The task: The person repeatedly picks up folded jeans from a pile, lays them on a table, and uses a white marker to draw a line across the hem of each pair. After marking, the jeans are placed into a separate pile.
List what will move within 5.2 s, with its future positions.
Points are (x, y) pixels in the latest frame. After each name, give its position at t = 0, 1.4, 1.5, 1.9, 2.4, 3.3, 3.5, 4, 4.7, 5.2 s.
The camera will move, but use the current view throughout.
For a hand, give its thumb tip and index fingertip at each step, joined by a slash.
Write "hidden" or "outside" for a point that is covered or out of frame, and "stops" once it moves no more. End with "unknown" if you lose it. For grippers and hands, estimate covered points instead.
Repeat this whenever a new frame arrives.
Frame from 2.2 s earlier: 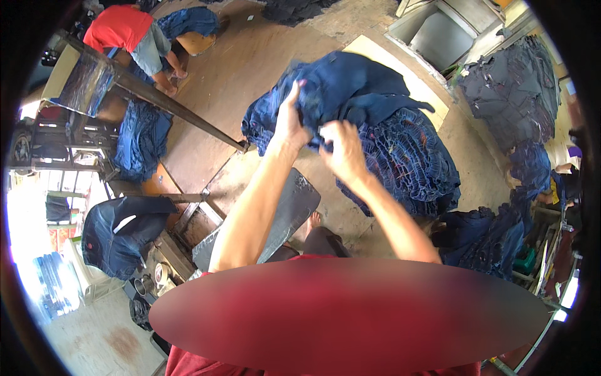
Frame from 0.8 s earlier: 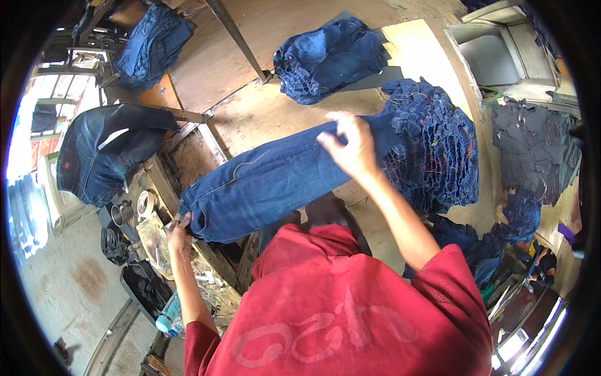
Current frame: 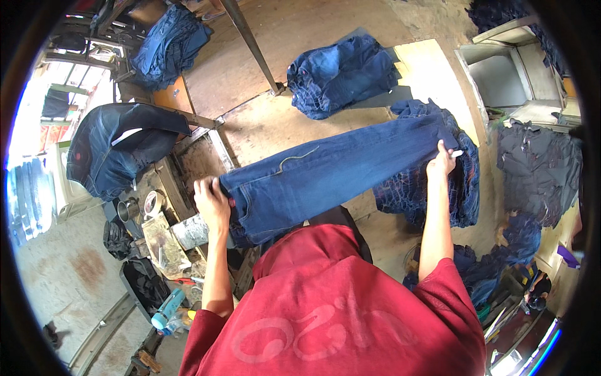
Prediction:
blue denim jeans: (324, 171) (324, 181) (346, 174) (328, 177) (303, 194) (295, 188) (300, 185) (296, 187) stops
small white marker: (456, 153) (330, 166) (458, 151) (460, 142) (341, 186) (308, 170) (316, 197) (309, 165) (311, 167) (313, 167)
left hand: (213, 178)/(211, 179) (371, 202)/(374, 181) (370, 205)/(372, 181) (268, 203)/(247, 172) (340, 166)/(313, 126) (332, 132)/(315, 140) stops
right hand: (439, 139)/(445, 145) (340, 161)/(346, 162) (422, 140)/(434, 152) (449, 136)/(457, 143) (344, 191)/(350, 181) (309, 179)/(309, 172) (317, 202)/(314, 191) (309, 169)/(308, 164) (312, 172)/(311, 166) (315, 175)/(313, 170)

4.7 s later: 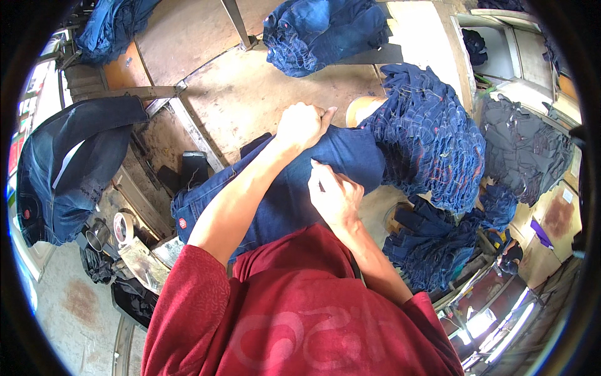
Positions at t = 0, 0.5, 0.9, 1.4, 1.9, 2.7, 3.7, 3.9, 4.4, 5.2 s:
blue denim jeans: (294, 185) (295, 187) (298, 185) (298, 184) (299, 184) (287, 191) (270, 198) stops
small white marker: (315, 165) (318, 166) (323, 184) (324, 177) (324, 170) (354, 193) (230, 212) (231, 205) (233, 210) (234, 210)
left hand: (335, 111)/(319, 121) (333, 111)/(319, 121) (334, 110)/(318, 121) (333, 110)/(318, 121) (333, 110)/(317, 122) (247, 192)/(237, 155) (227, 192)/(224, 184) (228, 191)/(221, 185) (228, 189)/(222, 183) (228, 188)/(224, 180)
right hand: (316, 171)/(315, 164) (320, 176)/(318, 170) (322, 182)/(325, 189) (324, 179)/(323, 181) (322, 176)/(324, 179) (352, 201)/(352, 194) (231, 215)/(230, 213) (235, 214)/(232, 212) stops

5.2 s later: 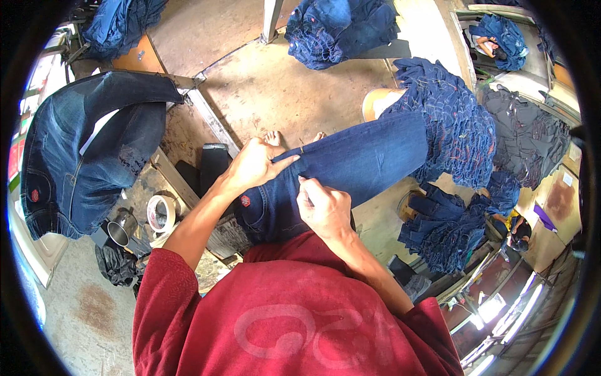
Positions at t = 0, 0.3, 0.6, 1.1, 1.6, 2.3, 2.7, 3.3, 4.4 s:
small white marker: (302, 181) (303, 180) (302, 176) (303, 189) (305, 183) (308, 183) (308, 180) (309, 184) (353, 187)
left hand: (293, 161)/(287, 154) (293, 160)/(284, 156) (295, 158)/(284, 156) (293, 157)/(285, 154) (293, 157)/(287, 153) (294, 155)/(287, 152) (293, 154)/(286, 152) (293, 154)/(286, 152) (260, 175)/(233, 165)
right hand: (303, 184)/(305, 186) (304, 184)/(304, 184) (304, 185)/(303, 180) (306, 193)/(306, 192) (306, 189)/(307, 189) (309, 189)/(310, 189) (310, 189)/(311, 188) (312, 189)/(312, 191) (353, 191)/(353, 183)

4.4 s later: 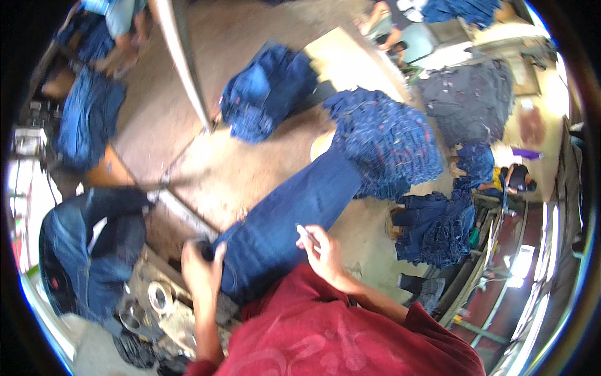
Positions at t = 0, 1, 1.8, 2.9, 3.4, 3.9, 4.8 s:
blue denim jeans: (284, 224) (280, 217) (292, 212) (286, 233) stops
small white marker: (302, 232) (320, 178) (328, 178) (334, 173) stops
left hand: (226, 248)/(203, 246) (219, 261)/(226, 246) (246, 258)/(240, 252) (264, 287)/(263, 267) (264, 289)/(266, 276) (262, 287)/(265, 276) (262, 286)/(263, 270)
right hand: (303, 236)/(302, 229) (317, 183)/(311, 184) (328, 178)/(318, 184) (334, 173)/(325, 176) (335, 173)/(325, 175) (335, 174)/(325, 175) (331, 176)/(329, 174)

